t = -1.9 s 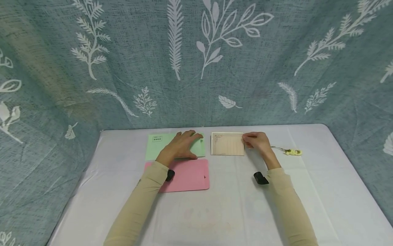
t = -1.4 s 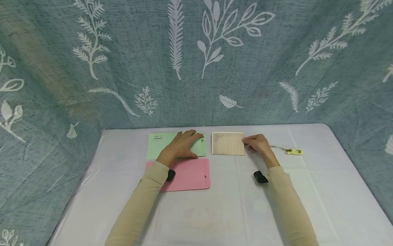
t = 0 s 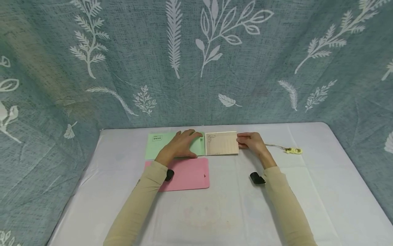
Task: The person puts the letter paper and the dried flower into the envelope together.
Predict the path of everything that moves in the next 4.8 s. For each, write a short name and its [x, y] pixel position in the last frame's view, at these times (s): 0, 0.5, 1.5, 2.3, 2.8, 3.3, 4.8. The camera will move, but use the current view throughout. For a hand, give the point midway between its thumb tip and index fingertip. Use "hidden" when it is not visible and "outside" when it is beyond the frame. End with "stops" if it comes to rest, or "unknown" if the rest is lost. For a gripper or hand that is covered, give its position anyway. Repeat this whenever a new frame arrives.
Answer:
folded beige letter paper: [222, 143] [220, 142] [216, 144] [211, 144] [207, 144] [206, 144] hidden
right hand: [228, 136] [227, 136] [223, 138] [217, 138] [211, 138] [207, 138] [192, 143]

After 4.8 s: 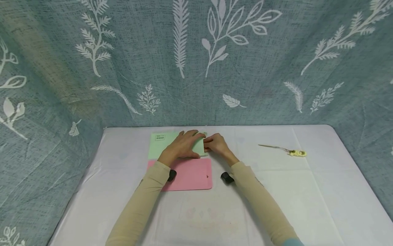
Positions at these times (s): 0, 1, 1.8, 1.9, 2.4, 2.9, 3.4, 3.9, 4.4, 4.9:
yellow dried flower with stem: [292, 152] [292, 152] [292, 152] [292, 152] [292, 152] [292, 151] [292, 152] [290, 152] [289, 152] [280, 147]
right hand: [195, 143] [226, 132] [293, 141] unknown

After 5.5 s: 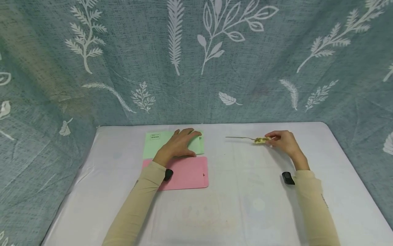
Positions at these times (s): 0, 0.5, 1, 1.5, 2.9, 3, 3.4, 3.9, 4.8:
yellow dried flower with stem: [257, 140] [245, 140] [232, 140] [224, 139] [204, 141] [203, 141] [202, 140] [202, 140] hidden
right hand: [256, 139] [243, 138] [231, 138] [224, 137] [203, 137] [202, 137] [198, 137] [197, 136] [194, 140]

